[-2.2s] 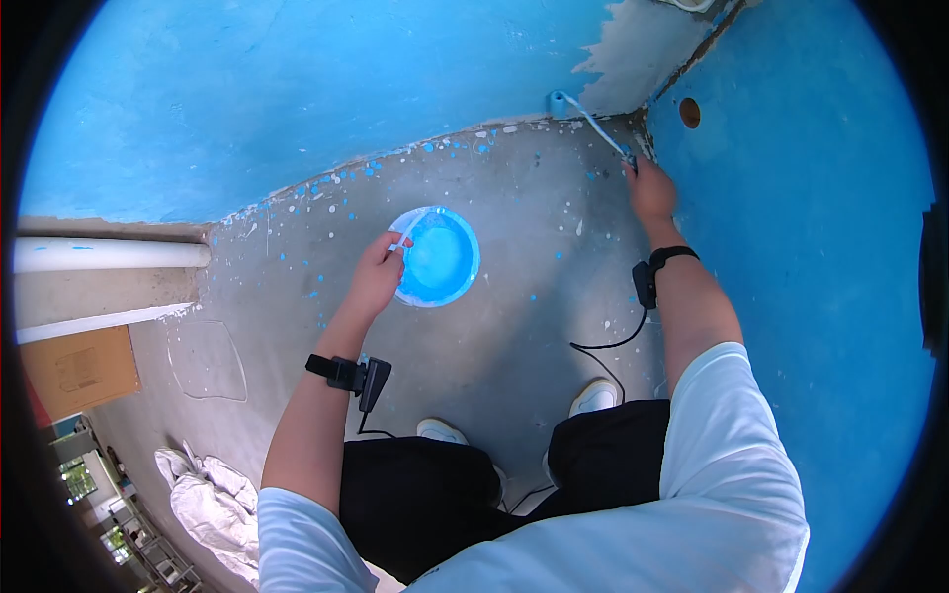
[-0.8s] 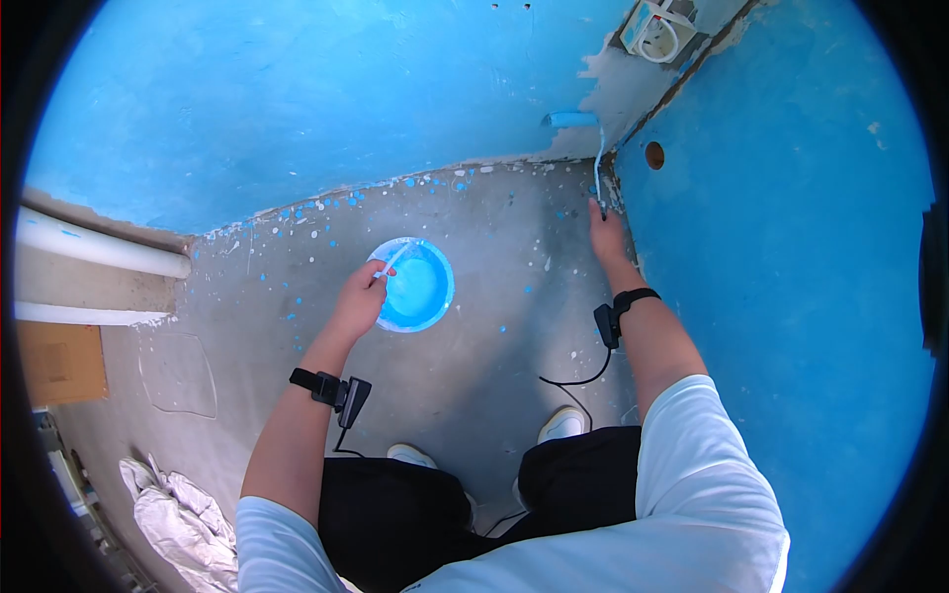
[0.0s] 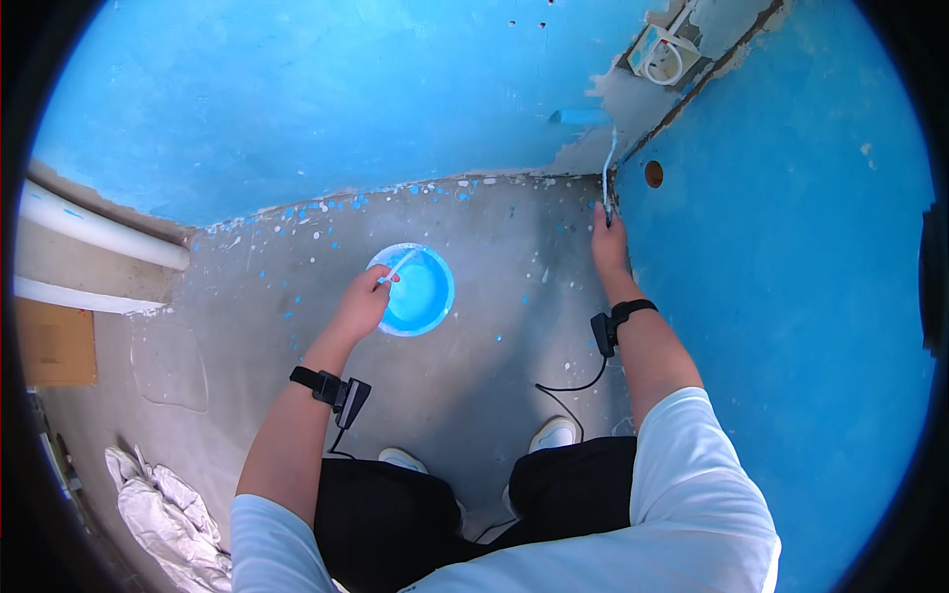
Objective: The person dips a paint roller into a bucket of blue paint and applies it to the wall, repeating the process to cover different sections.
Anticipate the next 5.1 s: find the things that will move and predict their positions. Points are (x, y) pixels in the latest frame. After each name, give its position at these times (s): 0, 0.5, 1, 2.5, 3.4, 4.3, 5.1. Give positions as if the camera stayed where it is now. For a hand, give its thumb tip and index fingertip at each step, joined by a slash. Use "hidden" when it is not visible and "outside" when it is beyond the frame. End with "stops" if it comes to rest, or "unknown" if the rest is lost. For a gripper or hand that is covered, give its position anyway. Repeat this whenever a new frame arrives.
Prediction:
paint roller with black grip: (609, 154) (608, 147) (618, 154) (652, 137) (663, 138) (646, 153) (624, 156)
right hand: (598, 204)/(599, 215) (592, 194)/(586, 216) (605, 203)/(602, 222) (637, 186)/(630, 206) (644, 187)/(638, 208) (634, 172)/(615, 188) (612, 170)/(591, 188)

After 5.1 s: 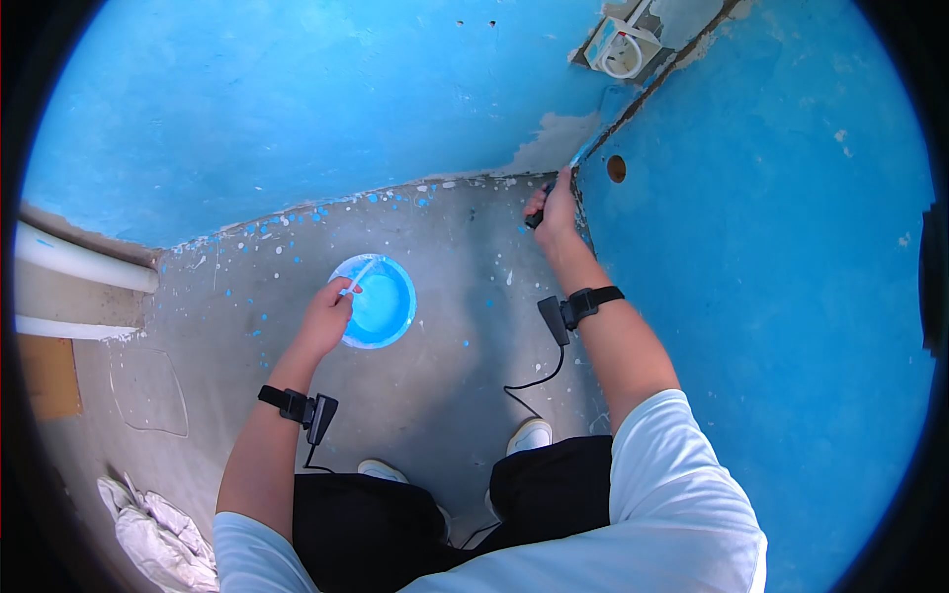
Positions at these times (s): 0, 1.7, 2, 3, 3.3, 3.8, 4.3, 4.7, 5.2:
paint roller with black grip: (581, 153) (588, 149) (549, 153) (572, 160) (586, 157) (567, 170) (554, 169) (557, 173) (572, 164)
right hand: (570, 168)/(548, 188) (580, 162)/(557, 179) (537, 176)/(515, 198) (563, 175)/(539, 192) (573, 172)/(550, 188) (557, 182)/(537, 200) (544, 185)/(525, 206) (548, 189)/(529, 209) (553, 198)/(542, 224)

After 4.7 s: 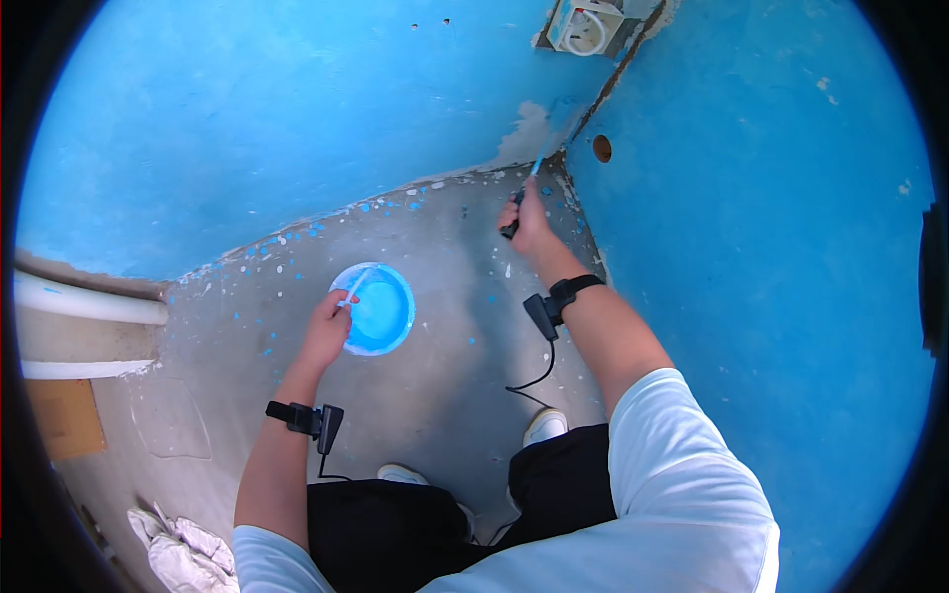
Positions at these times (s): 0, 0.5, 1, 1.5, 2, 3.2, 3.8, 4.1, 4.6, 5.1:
paint roller with black grip: (540, 160) (553, 149) (562, 139) (553, 163) (553, 155) (545, 161) (544, 166) (541, 166) (567, 143) (564, 146)
right hand: (532, 178)/(516, 200) (538, 186)/(531, 213) (556, 190)/(558, 205) (554, 205)/(564, 222) (555, 202)/(564, 217) (547, 206)/(559, 221) (549, 209)/(558, 223) (545, 210)/(556, 221) (566, 195)/(570, 208) (563, 200)/(569, 210)

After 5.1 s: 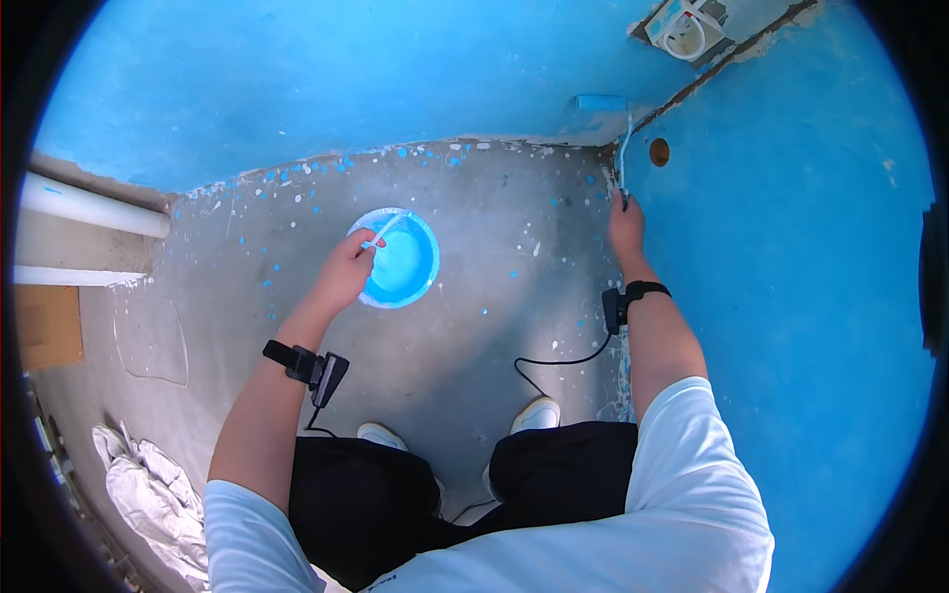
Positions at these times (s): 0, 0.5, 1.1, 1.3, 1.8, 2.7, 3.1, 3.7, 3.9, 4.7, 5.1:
small bucket of blue paint: (394, 258) (395, 256) (384, 268) (351, 285) (150, 439) hidden hidden hidden hidden hidden hidden
paint roller with black grip: (626, 139) (613, 171) (630, 289) (661, 289) (785, 333) hidden hidden hidden hidden hidden hidden
left hand: (372, 250)/(381, 248) (374, 256)/(381, 257) (363, 274)/(367, 279) (327, 295)/(332, 299) (122, 452)/(138, 459) unknown
right hand: (613, 192)/(615, 204) (626, 215)/(637, 226) (663, 337)/(677, 339) (687, 348)/(698, 354) (799, 445)/(801, 441) unknown

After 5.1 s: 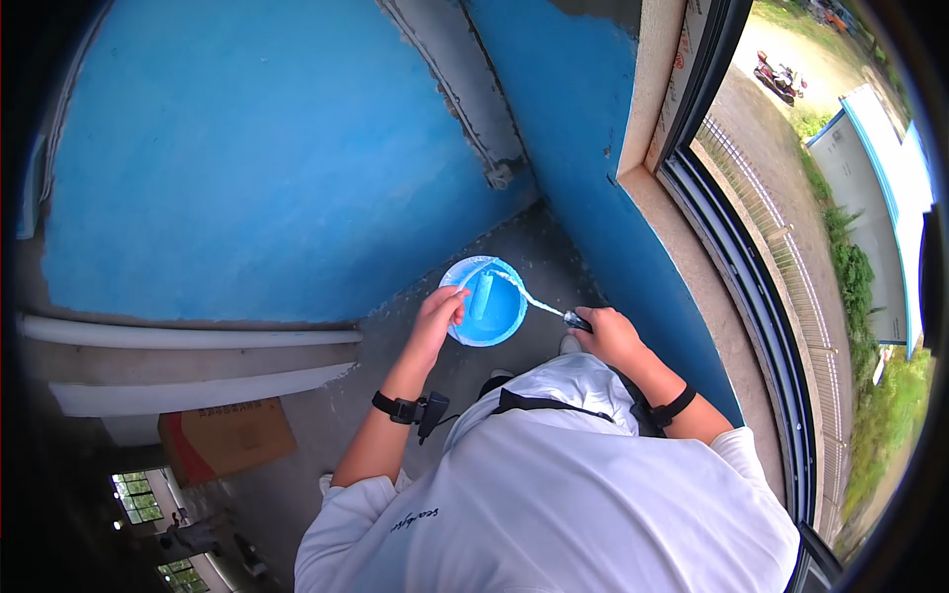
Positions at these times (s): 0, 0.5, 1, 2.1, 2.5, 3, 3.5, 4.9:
small bucket of blue paint: (483, 301) (496, 300) (499, 295) (413, 257) (435, 240) (470, 246) (473, 258) (477, 264)
paint roller with black grip: (523, 294) (538, 301) (540, 298) (461, 273) (482, 254) (524, 213) (533, 203) (514, 206)
left hand: (460, 294)/(469, 297) (463, 293)/(474, 295) (467, 283)/(477, 286) (416, 256)/(424, 259) (434, 245)/(441, 246) (460, 257)/(464, 255) (463, 269)/(465, 266) (466, 276)/(468, 274)
right hand: (577, 333)/(579, 321) (583, 336)/(586, 324) (589, 336)/(592, 325) (481, 312)/(492, 305) (498, 289)/(506, 285) (532, 237)/(540, 239) (535, 215)/(542, 219) (516, 220)/(519, 226)

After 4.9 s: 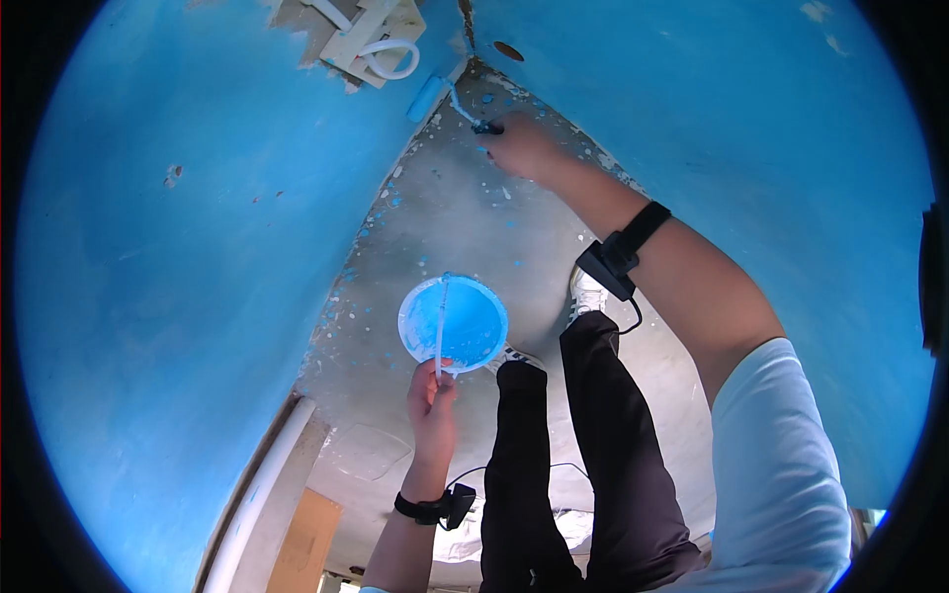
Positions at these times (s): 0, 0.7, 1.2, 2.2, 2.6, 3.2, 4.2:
paint roller with black grip: (455, 104) (467, 79) (495, 75) (462, 74) (463, 74) (473, 73) (423, 144)
left hand: (449, 379)/(449, 363) (456, 380)/(453, 365) (460, 380)/(459, 366) (464, 384)/(462, 367) (462, 389)/(460, 370) stops
right hand: (481, 139)/(489, 148) (491, 110)/(504, 127) (495, 85)/(508, 101) (487, 105)/(498, 118) (474, 94)/(487, 107) (485, 90)/(495, 103) (443, 178)/(451, 175)

